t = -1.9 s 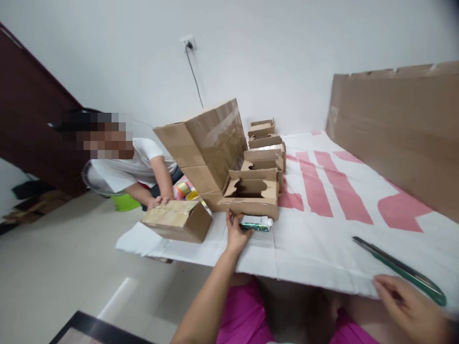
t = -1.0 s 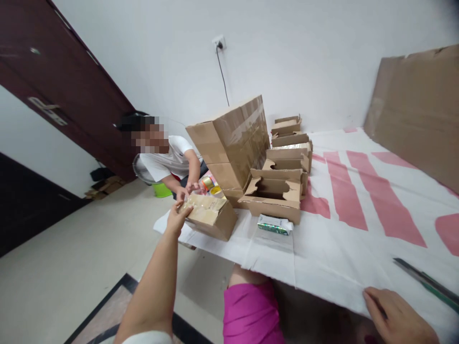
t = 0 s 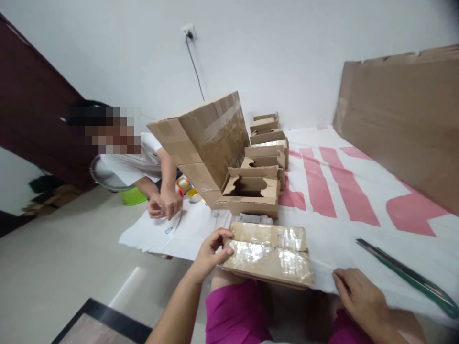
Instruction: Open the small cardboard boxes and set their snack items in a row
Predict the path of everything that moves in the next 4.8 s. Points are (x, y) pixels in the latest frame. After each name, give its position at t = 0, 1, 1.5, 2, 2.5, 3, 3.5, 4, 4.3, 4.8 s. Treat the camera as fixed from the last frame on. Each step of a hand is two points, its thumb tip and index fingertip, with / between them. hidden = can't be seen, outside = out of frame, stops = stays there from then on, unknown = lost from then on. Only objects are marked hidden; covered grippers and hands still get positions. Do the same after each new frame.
small taped cardboard box: (268, 253) (302, 251) (298, 247) (294, 248) (296, 249) (295, 247) (296, 249) (300, 251) (298, 251) (292, 249)
green utility knife: (409, 276) (409, 276) (387, 262) (312, 231) (320, 236) (370, 240) (370, 251) (371, 252) (371, 250) (381, 258)
left hand: (233, 248)/(231, 237) (256, 239)/(257, 232) (255, 238)/(257, 231) (256, 238)/(258, 226) (256, 238)/(258, 226) (256, 237)/(259, 226) (266, 256)/(271, 238) (269, 268)/(270, 263) (268, 263)/(266, 246) (269, 260)/(268, 235)
right hand: (337, 277)/(336, 276) (348, 277)/(346, 274) (393, 264)/(394, 257) (327, 231)/(309, 221) (332, 235)/(310, 229) (378, 243)/(361, 227) (371, 253)/(363, 240) (370, 253)/(364, 241) (370, 250)/(365, 238) (316, 265)/(307, 259)

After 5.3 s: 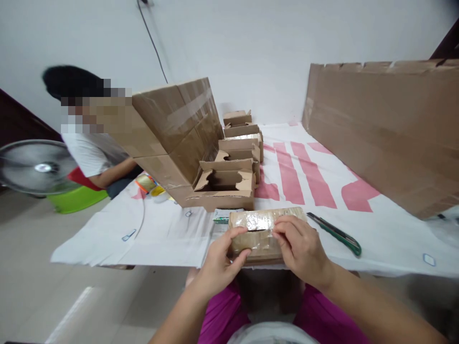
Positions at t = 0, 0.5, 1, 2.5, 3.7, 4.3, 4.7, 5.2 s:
small taped cardboard box: (264, 237) (263, 238) (271, 236) (275, 248) stops
left hand: (244, 249)/(245, 231) (244, 249)/(244, 230) (243, 250)/(244, 231) (260, 279)/(255, 281) stops
right hand: (279, 232)/(274, 234) (281, 220)/(278, 221) (330, 266)/(322, 265) (327, 244)/(323, 239) (288, 214)/(283, 211) (307, 222)/(297, 219) (324, 247)/(319, 249) (342, 260)/(340, 269)

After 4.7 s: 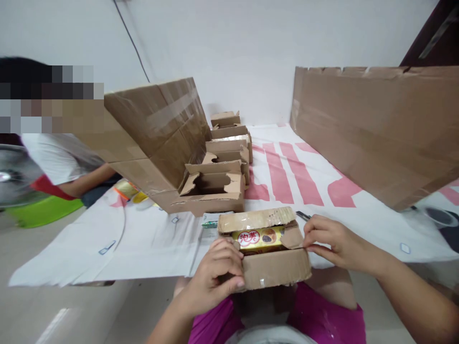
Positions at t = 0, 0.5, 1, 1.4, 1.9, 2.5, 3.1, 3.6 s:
small taped cardboard box: (264, 249) (263, 249) (264, 250) (257, 250) (260, 251) (256, 241) (235, 236) (217, 241)
yellow snack box: (258, 239) (258, 239) (258, 239) (258, 239) (255, 237) (253, 225) (283, 192) (287, 227)
left hand: (246, 282)/(242, 284) (246, 282)/(243, 284) (248, 283)/(244, 285) (250, 289)/(246, 289) (241, 280)/(221, 231) (236, 274)/(212, 219) (205, 265)/(186, 216) (185, 266)/(173, 223)
right hand: (311, 246)/(306, 247) (330, 255)/(328, 264) (318, 250)/(316, 248) (271, 251)/(262, 245) (273, 246)/(265, 224) (270, 230)/(267, 214) (300, 210)/(305, 198) (301, 233)/(300, 215)

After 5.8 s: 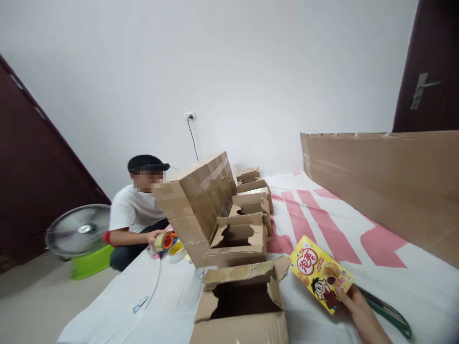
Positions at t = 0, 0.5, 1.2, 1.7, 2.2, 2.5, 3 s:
small taped cardboard box: hidden hidden (249, 280) (250, 262) (251, 251) stops
yellow snack box: (321, 275) (322, 284) (321, 283) (322, 282) (314, 290) (300, 296) (245, 285)
right hand: (337, 281)/(332, 275) (339, 295)/(335, 280) (340, 293)/(338, 278) (340, 294)/(338, 278) (335, 305)/(333, 285) (326, 320)/(322, 288) (321, 326)/(312, 307)

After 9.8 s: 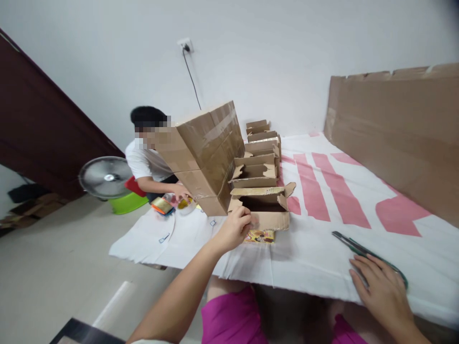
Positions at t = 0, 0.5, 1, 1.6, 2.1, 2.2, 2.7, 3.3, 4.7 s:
green utility knife: (370, 257) (370, 257) (370, 257) (358, 252) (300, 235) (286, 231) (264, 233) (273, 234) (312, 261)
left hand: (248, 223)/(257, 223) (245, 225)/(251, 229) (240, 232)/(248, 236) (242, 237)/(244, 243) (253, 233)/(250, 236) (253, 234)/(250, 238) (254, 238)/(251, 245) (257, 239)/(254, 245) (267, 258)/(268, 246)
right hand: (354, 271)/(352, 261) (354, 272)/(352, 261) (354, 271)/(352, 261) (361, 255)/(359, 244) (311, 238)/(300, 226) (300, 236)/(284, 227) (274, 234)/(261, 231) (287, 236)/(272, 234) (308, 263)/(306, 269)

